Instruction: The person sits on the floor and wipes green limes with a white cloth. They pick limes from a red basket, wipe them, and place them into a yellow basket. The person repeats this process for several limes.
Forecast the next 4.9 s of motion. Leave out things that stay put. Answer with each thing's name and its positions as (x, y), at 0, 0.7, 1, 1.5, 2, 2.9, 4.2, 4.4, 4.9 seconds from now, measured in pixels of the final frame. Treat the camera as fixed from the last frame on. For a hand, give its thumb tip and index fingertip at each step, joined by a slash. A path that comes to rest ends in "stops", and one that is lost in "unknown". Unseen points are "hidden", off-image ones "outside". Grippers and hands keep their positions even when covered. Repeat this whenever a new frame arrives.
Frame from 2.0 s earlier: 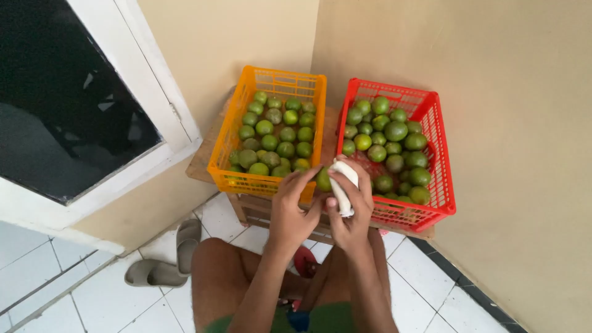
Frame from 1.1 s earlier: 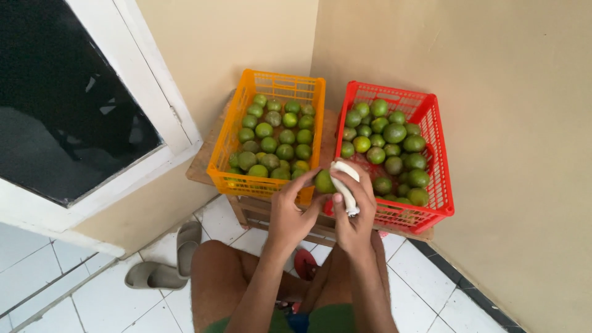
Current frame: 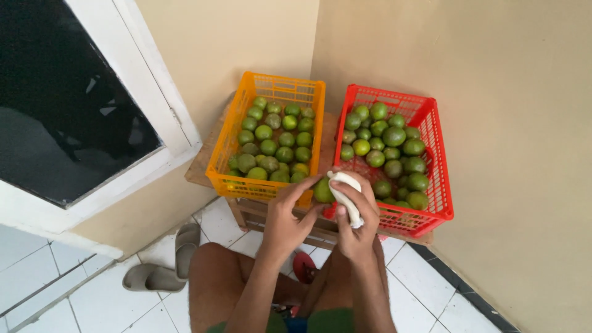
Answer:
white cloth: (347, 196) (341, 194) (350, 192) (349, 193) (349, 194) (350, 197) (328, 195) (337, 189) (339, 191)
yellow-green lime: (325, 191) (322, 193) (325, 190) (327, 195) (326, 195) (322, 193) (311, 190) (318, 191) (320, 191)
left hand: (325, 204)/(322, 172) (327, 203)/(323, 176) (326, 202)/(321, 175) (330, 207)/(323, 177) (332, 207)/(324, 176) (326, 208)/(315, 182) (324, 203)/(307, 184) (325, 206)/(308, 183) (326, 208)/(314, 181)
right hand: (337, 204)/(329, 182) (334, 216)/(326, 180) (355, 207)/(334, 177) (342, 204)/(333, 179) (350, 195)/(333, 174) (345, 209)/(339, 179) (322, 209)/(312, 181) (345, 201)/(328, 174) (340, 198)/(331, 176)

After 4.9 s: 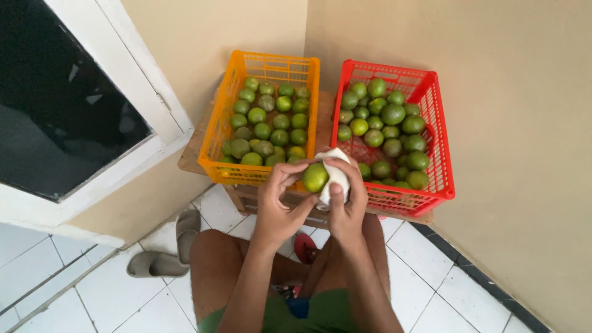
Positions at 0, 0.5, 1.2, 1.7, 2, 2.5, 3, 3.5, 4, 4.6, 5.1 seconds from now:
white cloth: (335, 176) (337, 181) (334, 183) (331, 177) (328, 180) (343, 172) (342, 174) (343, 173) (337, 177) (350, 181) (340, 187)
yellow-green lime: (314, 177) (314, 188) (312, 193) (311, 188) (309, 184) (312, 189) (309, 186) (309, 187) (314, 188) (317, 189) (322, 190)
left hand: (322, 194)/(308, 167) (327, 204)/(318, 168) (323, 211)/(313, 174) (324, 206)/(312, 171) (321, 201)/(303, 165) (324, 207)/(304, 176) (320, 202)/(301, 174) (321, 205)/(302, 176) (326, 207)/(309, 177) (327, 208)/(309, 179) (333, 203)/(322, 173)
right hand: (336, 183)/(326, 160) (334, 193)/(328, 166) (325, 202)/(324, 168) (326, 191)/(318, 165) (325, 194)/(317, 165) (334, 185)/(335, 158) (331, 184)/(333, 160) (331, 176)/(333, 157) (330, 190)/(328, 166) (348, 195)/(343, 166) (325, 198)/(324, 171)

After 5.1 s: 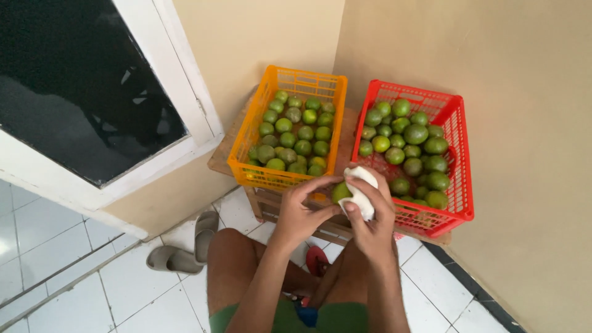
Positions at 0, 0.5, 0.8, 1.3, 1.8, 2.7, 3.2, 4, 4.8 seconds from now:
white cloth: (360, 191) (362, 185) (361, 181) (360, 179) (354, 177) (368, 196) (361, 182) (372, 182) (382, 162)
yellow-green lime: (342, 193) (342, 185) (344, 185) (341, 186) (340, 185) (345, 195) (346, 198) (343, 189) (270, 133)
left hand: (352, 207)/(344, 178) (343, 200)/(344, 165) (347, 200)/(341, 172) (345, 202)/(343, 169) (340, 201)/(342, 171) (347, 214)/(340, 174) (349, 209)/(353, 178) (345, 203)/(344, 171) (270, 131)/(282, 112)
right hand: (345, 200)/(345, 176) (349, 191)/(351, 169) (362, 188)/(354, 166) (366, 182)/(356, 162) (352, 183)/(349, 163) (356, 192)/(343, 191) (349, 199)/(356, 165) (362, 183)/(361, 170) (380, 167)/(371, 154)

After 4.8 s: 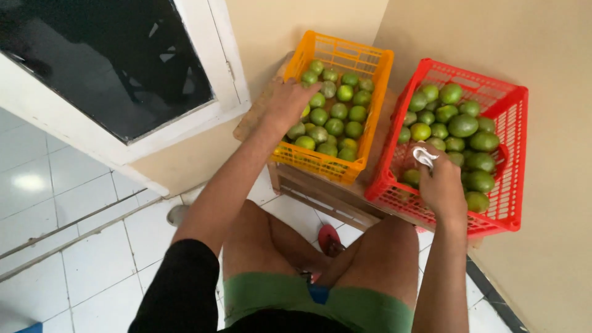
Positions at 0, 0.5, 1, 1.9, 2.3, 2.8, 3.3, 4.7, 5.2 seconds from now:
white cloth: (425, 157) (423, 157) (438, 150) (481, 167) (482, 167) (482, 167) (481, 166) (444, 146) (428, 155)
green lime: (403, 135) (403, 135) (403, 135) hidden hidden (442, 143) (440, 147) (422, 148) (409, 152)
left hand: (301, 107)/(318, 87) (282, 101)/(285, 110) (317, 105)/(326, 99) (415, 131)/(415, 130) (419, 151)/(423, 143) (444, 156)/(440, 130) (439, 164)/(444, 135) (426, 166)/(425, 135) (408, 169)/(410, 138)
right hand: (421, 163)/(413, 147) (421, 160)/(411, 144) (436, 156)/(430, 134) (482, 175)/(475, 158) (485, 176)/(478, 160) (485, 176)/(479, 159) (482, 174)/(476, 156) (431, 151)/(425, 128) (417, 162)/(423, 135)

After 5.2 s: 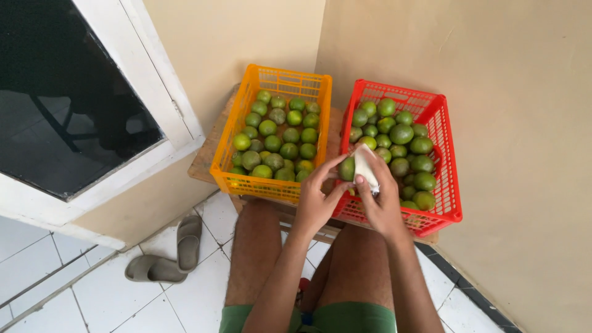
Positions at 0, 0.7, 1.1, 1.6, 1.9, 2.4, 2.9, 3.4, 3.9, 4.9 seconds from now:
white cloth: (366, 168) (362, 182) (366, 181) (360, 197) (365, 192) (369, 195) (365, 193) (360, 193) (353, 184) (356, 202)
green lime: (349, 168) (345, 188) (345, 187) (342, 191) (347, 193) (350, 197) (347, 194) (342, 190) (334, 183) (333, 195)
left hand: (353, 183)/(349, 155) (343, 202)/(344, 173) (345, 202)/(343, 171) (345, 205)/(345, 172) (348, 210)/(351, 177) (351, 213)/(353, 181) (349, 210)/(351, 178) (347, 205)/(347, 174) (337, 197)/(335, 167) (337, 207)/(337, 177)
right hand: (358, 176)/(359, 150) (355, 191)/(350, 164) (367, 188)/(356, 163) (352, 207)/(346, 177) (356, 205)/(369, 169) (362, 199)/(364, 162) (356, 196)/(362, 163) (351, 196)/(357, 163) (349, 199)/(361, 155) (337, 201)/(340, 180)

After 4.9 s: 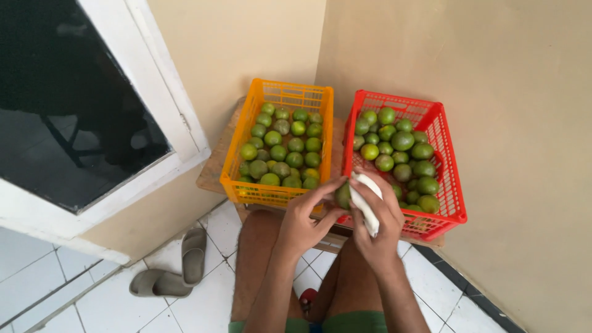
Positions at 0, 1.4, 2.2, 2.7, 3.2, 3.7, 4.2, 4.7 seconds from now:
white cloth: (366, 201) (366, 200) (368, 188) (379, 195) (366, 191) (365, 194) (351, 203) (352, 204)
left hand: (348, 206)/(347, 178) (350, 217)/(347, 186) (349, 210)/(347, 179) (340, 206)/(342, 177) (342, 211)/(340, 179) (341, 216)/(342, 185) (335, 214)/(335, 185) (333, 207)/(336, 180)
right hand: (348, 200)/(351, 180) (344, 218)/(349, 189) (364, 200)/(355, 166) (375, 213)/(369, 178) (377, 186)/(358, 172) (370, 205)/(359, 170) (330, 221)/(332, 206) (373, 193)/(356, 170)

